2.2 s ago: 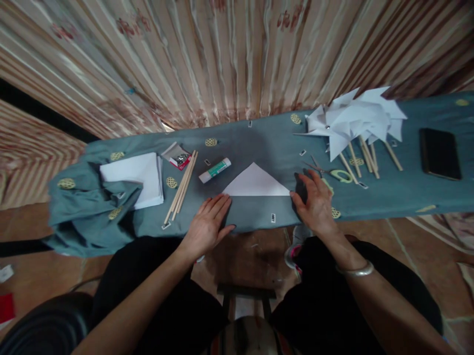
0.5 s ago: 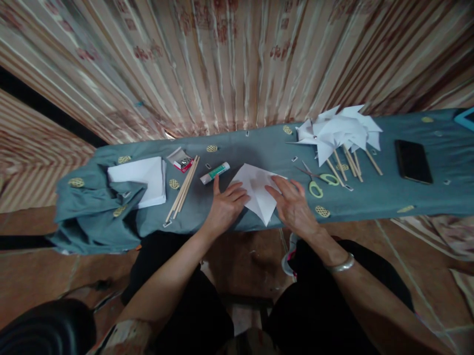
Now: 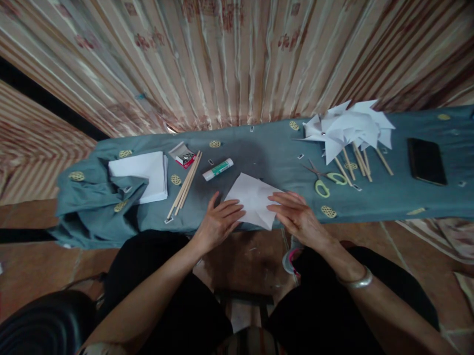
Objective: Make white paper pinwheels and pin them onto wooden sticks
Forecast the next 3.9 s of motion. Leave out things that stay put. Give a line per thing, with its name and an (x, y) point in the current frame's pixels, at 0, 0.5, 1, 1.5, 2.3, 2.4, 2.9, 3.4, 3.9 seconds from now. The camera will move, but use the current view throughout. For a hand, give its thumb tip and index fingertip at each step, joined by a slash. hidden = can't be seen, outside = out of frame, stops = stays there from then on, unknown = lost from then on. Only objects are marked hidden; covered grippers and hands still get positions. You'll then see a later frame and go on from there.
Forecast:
white square paper sheet: (255, 200) (247, 194) stops
left hand: (239, 219)/(247, 214) (235, 207)/(236, 196) (257, 233)/(257, 205) (257, 234)/(256, 204) (256, 234)/(254, 205) stops
right hand: (275, 213)/(265, 211) (260, 189)/(261, 191) (261, 190)/(265, 191) (260, 189)/(263, 191) (260, 188)/(263, 189) (259, 189)/(262, 185) (257, 199)/(265, 180) (257, 199)/(264, 182) (265, 198)/(270, 181)

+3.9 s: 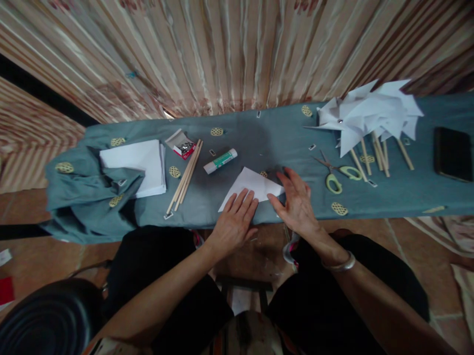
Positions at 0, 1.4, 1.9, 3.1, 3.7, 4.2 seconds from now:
white square paper sheet: (250, 185) (249, 189) (248, 156) (237, 158) (246, 161) (260, 179)
green-handled scissors: (335, 173) (335, 173) (335, 173) (329, 172) (321, 155) (305, 164)
left hand: (257, 228)/(257, 200) (221, 231)/(223, 213) (217, 163)/(236, 162) (220, 147)/(214, 149) (228, 146)/(223, 149) (245, 160)/(244, 163)
right hand: (270, 193)/(276, 174) (269, 182)/(268, 181) (274, 173)/(272, 173) (329, 180)/(332, 172) (316, 164)/(310, 160) (288, 177)/(295, 153)

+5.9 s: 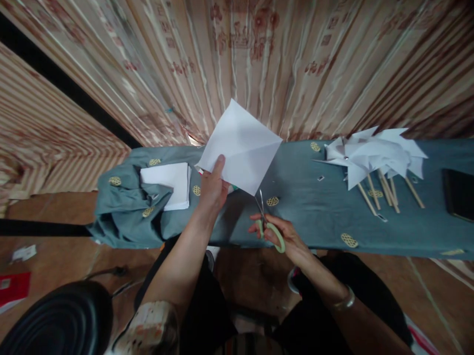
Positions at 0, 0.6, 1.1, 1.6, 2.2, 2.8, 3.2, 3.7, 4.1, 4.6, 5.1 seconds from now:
white square paper sheet: (241, 149) (247, 151) (250, 154) (248, 155) (248, 155) (254, 160) (259, 164) stops
green-handled scissors: (266, 222) (262, 215) (263, 213) (262, 213) (263, 213) (264, 211) stops
left hand: (225, 153)/(221, 148) (228, 160)/(229, 152) (230, 160)/(231, 154) (232, 159)/(228, 154) (231, 159)/(230, 156) (235, 163)/(234, 156) (242, 165)/(240, 164) stops
right hand: (261, 232)/(250, 222) (260, 222)/(249, 215) (260, 221)/(249, 214) (258, 220)/(249, 214) (255, 222)/(249, 215) (256, 219)/(252, 212) (259, 215)/(259, 215) (260, 214)/(262, 216) (259, 215)/(262, 218) (259, 217)/(262, 218) (256, 218)/(263, 218)

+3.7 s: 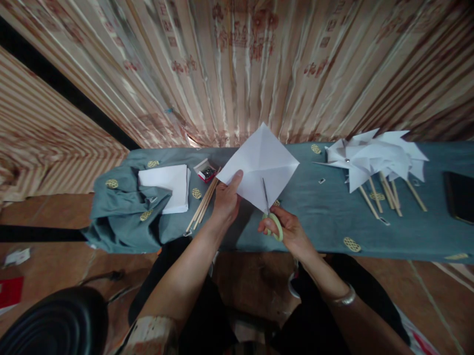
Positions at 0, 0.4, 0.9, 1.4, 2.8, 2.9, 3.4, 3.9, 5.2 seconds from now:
white square paper sheet: (261, 169) (259, 169) (261, 170) (260, 170) (264, 174) (264, 173) (244, 163) (273, 213) (268, 170)
green-handled scissors: (270, 214) (269, 215) (269, 217) (268, 215) (271, 215) (270, 214) (277, 224) (324, 210) (310, 188)
left hand: (245, 169)/(242, 168) (244, 169)/(240, 168) (246, 170)/(242, 169) (245, 170)/(241, 169) (250, 172)/(244, 171) (250, 173)/(244, 172) (230, 162)/(224, 158) (261, 201)/(257, 197) (277, 197)/(267, 184)
right hand: (261, 218)/(263, 220) (260, 220)/(263, 222) (261, 222)/(263, 222) (257, 223)/(263, 221) (259, 220)/(263, 221) (259, 221)/(264, 221) (268, 234)/(265, 225) (303, 223)/(305, 206) (283, 191)/(291, 190)

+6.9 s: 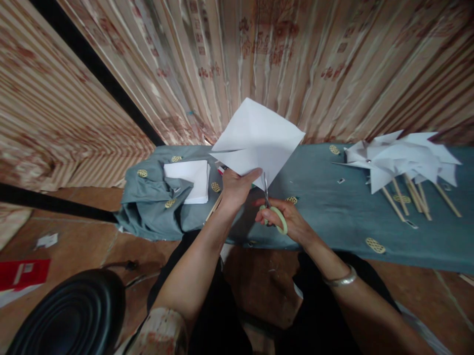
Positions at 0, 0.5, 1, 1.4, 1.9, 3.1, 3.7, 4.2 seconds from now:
white square paper sheet: (257, 144) (258, 144) (259, 145) (258, 144) (257, 143) (267, 149) (269, 152) (270, 155)
green-handled scissors: (269, 206) (271, 207) (271, 206) (271, 205) (271, 204) (276, 203) stops
left hand: (263, 170)/(255, 160) (263, 170)/(256, 165) (264, 168)/(256, 164) (262, 167)/(258, 165) (259, 168)/(257, 165) (267, 174)/(263, 171) (270, 176)/(264, 177) (273, 178)/(266, 183)
right hand: (256, 214)/(253, 210) (258, 214)/(256, 211) (258, 216)/(258, 209) (258, 215)/(257, 209) (256, 215)/(258, 209) (261, 211)/(262, 206) (262, 208)/(265, 208) (263, 207)/(267, 211)

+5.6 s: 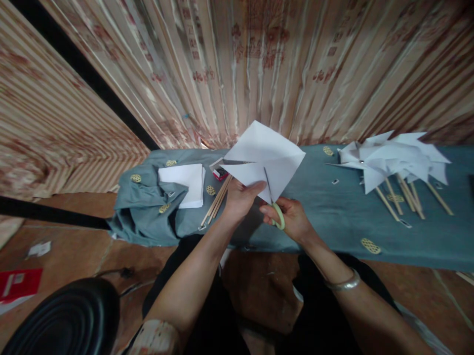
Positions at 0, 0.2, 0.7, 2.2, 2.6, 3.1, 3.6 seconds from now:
white square paper sheet: (263, 161) (262, 161) (245, 153) (277, 166) (261, 150) (273, 156) (273, 157)
green-handled scissors: (273, 203) (274, 203) (283, 209) (321, 181) (293, 216) stops
left hand: (267, 184)/(261, 185) (267, 184)/(261, 184) (250, 174)/(245, 174) (292, 186)/(278, 176) (273, 174)/(262, 161) (283, 180)/(272, 166) (284, 183)/(274, 170)
right hand: (257, 210)/(266, 218) (257, 210)/(264, 216) (271, 216)/(270, 215) (300, 180)/(298, 181) (285, 222)/(277, 221) stops

